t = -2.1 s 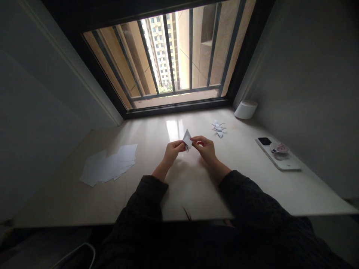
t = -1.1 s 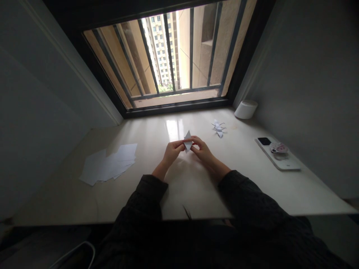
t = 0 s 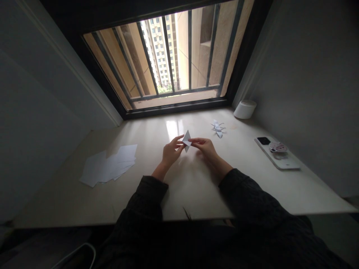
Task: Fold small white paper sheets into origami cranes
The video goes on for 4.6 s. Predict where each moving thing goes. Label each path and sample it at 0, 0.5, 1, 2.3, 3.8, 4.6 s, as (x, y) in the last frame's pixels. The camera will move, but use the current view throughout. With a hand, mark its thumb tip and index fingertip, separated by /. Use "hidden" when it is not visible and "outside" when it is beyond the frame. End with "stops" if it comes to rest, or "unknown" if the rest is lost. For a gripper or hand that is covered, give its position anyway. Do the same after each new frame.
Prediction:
partly folded white origami paper: (187, 140) (186, 143) (188, 143) (186, 145) (187, 146) (183, 148)
left hand: (187, 146)/(184, 137) (185, 144)/(185, 141) (187, 144)/(182, 139) (185, 142)/(185, 143) (185, 142)/(186, 143) (176, 139)/(180, 141)
right hand: (190, 143)/(189, 140) (189, 146)/(189, 143) (190, 142)/(190, 139) (187, 144)/(187, 138) (186, 147)/(187, 151) (183, 149)/(186, 154)

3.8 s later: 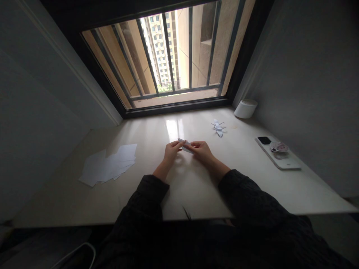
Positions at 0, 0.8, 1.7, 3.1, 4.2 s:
partly folded white origami paper: (187, 146) (183, 147) (189, 142) (192, 141) (197, 138)
left hand: (185, 141)/(186, 142) (176, 138)/(181, 141) (185, 141)/(185, 144) (189, 144)/(188, 147) (188, 143)/(187, 145)
right hand: (186, 146)/(187, 151) (183, 148)/(186, 154) (189, 141)/(188, 145) (191, 138)/(191, 143) (200, 133)/(197, 134)

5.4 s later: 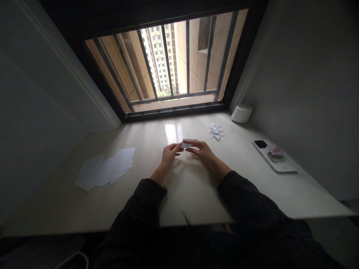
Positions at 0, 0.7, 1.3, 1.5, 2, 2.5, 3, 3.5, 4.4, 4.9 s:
left hand: (181, 144)/(183, 146) (187, 148)/(186, 143) (186, 147)/(186, 144) (186, 146)/(185, 144) (185, 146)/(184, 143) (185, 146)/(184, 143) (184, 146)/(182, 140) (185, 146)/(183, 140) (186, 146)/(179, 135) (185, 145)/(185, 146)
right hand: (186, 149)/(184, 141) (188, 145)/(186, 141) (189, 145)/(188, 144) (188, 145)/(188, 144) (189, 144)/(189, 141) stops

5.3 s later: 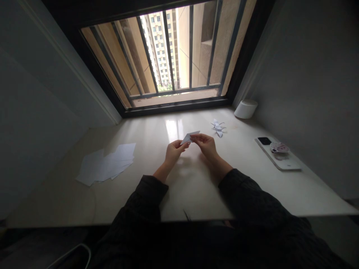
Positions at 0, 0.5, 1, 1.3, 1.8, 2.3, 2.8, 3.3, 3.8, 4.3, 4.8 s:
left hand: (189, 143)/(188, 144) (188, 141)/(189, 143) (187, 142)/(189, 144) (187, 142)/(189, 144) (188, 142)/(189, 142) (183, 139)/(182, 139) (186, 141)/(182, 133) (186, 141)/(185, 137) (185, 142)/(185, 137) (187, 143)/(187, 139) (186, 142)/(187, 140)
right hand: (191, 139)/(191, 136) (191, 139)/(190, 136) (191, 140)/(192, 137) (192, 139)/(192, 137) (193, 140)/(191, 132) (186, 145)/(186, 140) (188, 142)/(187, 138) (188, 142)/(186, 138) (187, 143)/(186, 139) (188, 142)/(188, 140) (189, 141)/(188, 141)

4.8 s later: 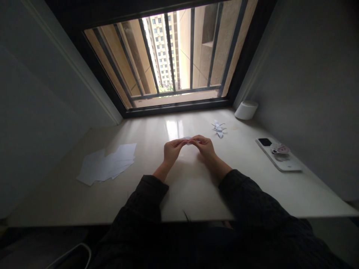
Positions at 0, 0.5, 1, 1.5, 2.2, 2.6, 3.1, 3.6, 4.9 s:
left hand: (187, 142)/(188, 140) (187, 143)/(186, 140) (184, 141)/(184, 139) (185, 141)/(184, 139) (186, 142)/(184, 140) (185, 141)/(184, 139) (185, 141)/(183, 140) (186, 140)/(183, 140) (183, 140)/(174, 141)

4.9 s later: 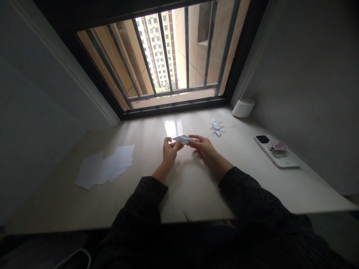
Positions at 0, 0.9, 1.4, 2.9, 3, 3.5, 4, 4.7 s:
left hand: (181, 140)/(172, 142) (184, 143)/(176, 132) (185, 144)/(184, 138) (182, 141)/(181, 140) stops

